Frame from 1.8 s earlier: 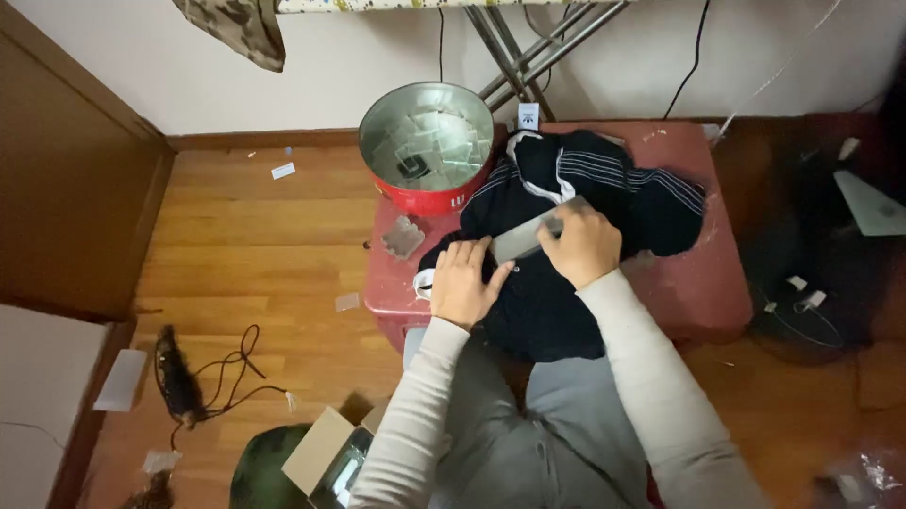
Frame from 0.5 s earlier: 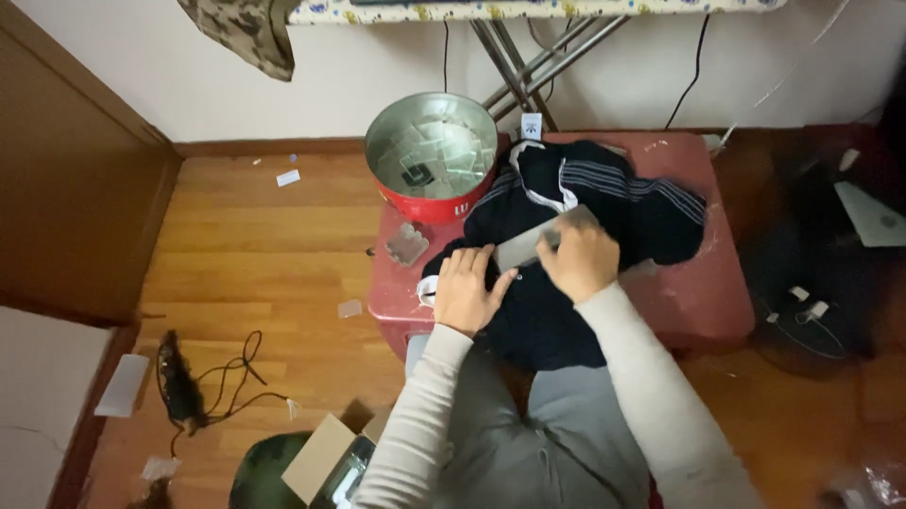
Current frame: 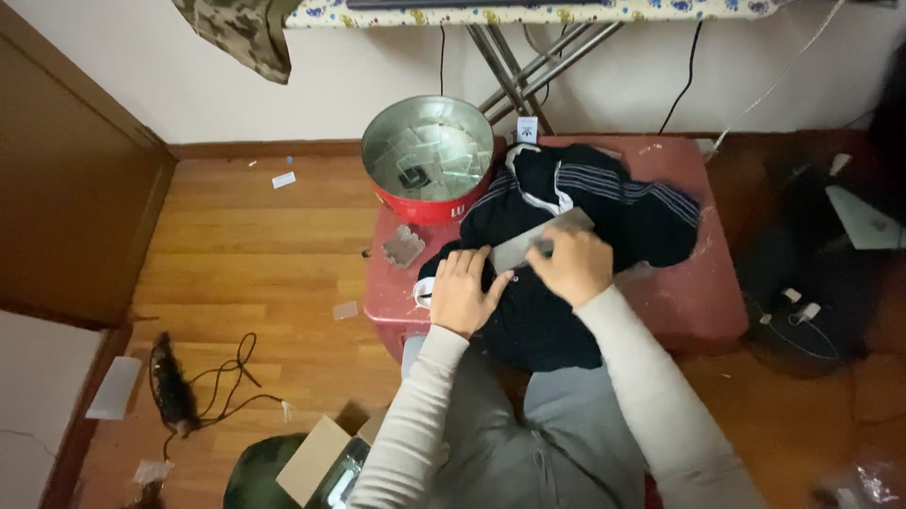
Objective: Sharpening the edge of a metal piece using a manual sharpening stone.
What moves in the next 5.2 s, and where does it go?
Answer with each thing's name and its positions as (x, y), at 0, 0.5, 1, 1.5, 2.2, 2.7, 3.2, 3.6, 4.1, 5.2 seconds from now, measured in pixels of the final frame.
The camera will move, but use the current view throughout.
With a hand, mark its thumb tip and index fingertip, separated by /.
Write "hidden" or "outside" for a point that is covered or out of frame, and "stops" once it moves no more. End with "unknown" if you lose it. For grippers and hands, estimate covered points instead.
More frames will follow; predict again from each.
right hand: (530, 252)/(547, 245) (529, 257)/(544, 251) (539, 246)/(557, 238) (530, 255)/(547, 250) (534, 245)/(551, 239) (529, 258)/(547, 251) (536, 240)/(553, 234) (537, 245)/(555, 238) (535, 245)/(551, 239) (538, 235)/(554, 230)

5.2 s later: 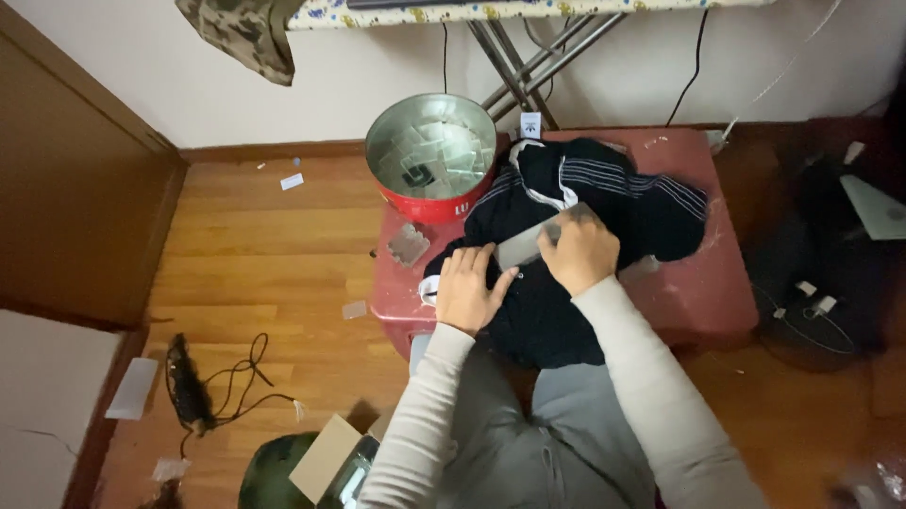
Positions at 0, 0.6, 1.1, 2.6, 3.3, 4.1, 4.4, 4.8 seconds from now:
right hand: (542, 232)/(558, 227) (539, 236)/(556, 229) (534, 250)/(551, 243) (544, 234)/(560, 224) (539, 239)/(556, 233) (540, 242)/(557, 237) (538, 245)/(554, 238) (549, 233)/(565, 227)

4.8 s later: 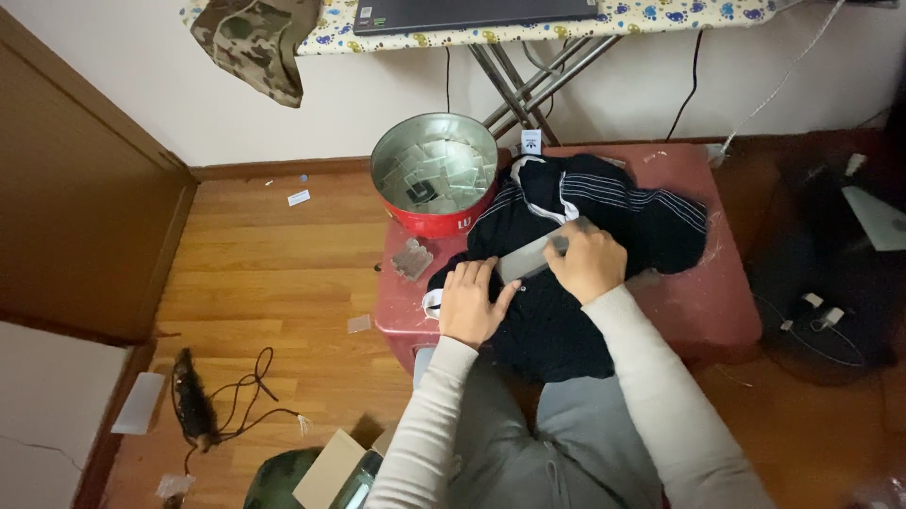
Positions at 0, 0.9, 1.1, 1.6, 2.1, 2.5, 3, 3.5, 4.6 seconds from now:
small dark metal piece: (559, 243) (552, 254) (554, 250) (549, 254) (555, 246) (542, 262) (551, 248) stops
right hand: (550, 246)/(566, 240) (541, 261)/(556, 252) (542, 252)/(558, 244) (539, 260)/(556, 253) (545, 249)/(563, 240) (532, 267)/(548, 259) (541, 252)/(559, 244) (536, 260)/(553, 254) (537, 253)/(557, 244)

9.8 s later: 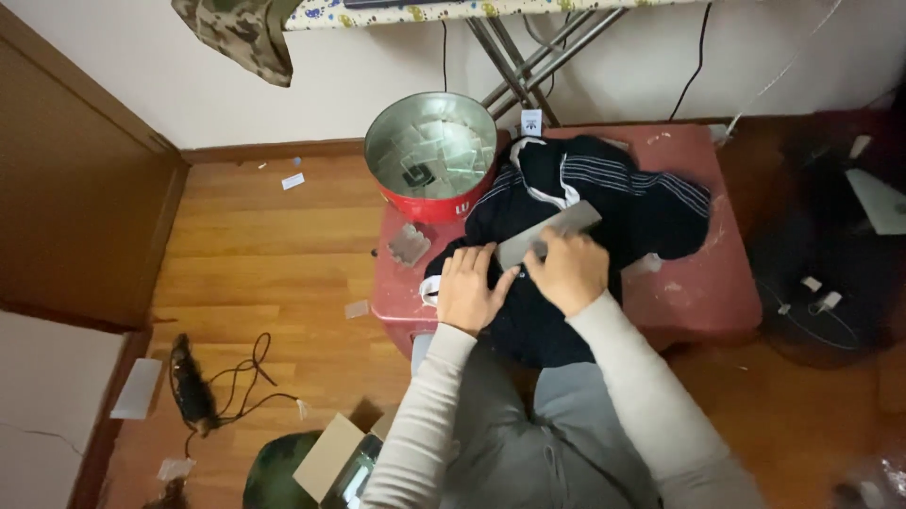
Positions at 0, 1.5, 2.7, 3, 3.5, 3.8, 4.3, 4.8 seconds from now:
small dark metal piece: (538, 247) (549, 236) stops
right hand: (529, 252)/(547, 243) (536, 238)/(558, 230) stops

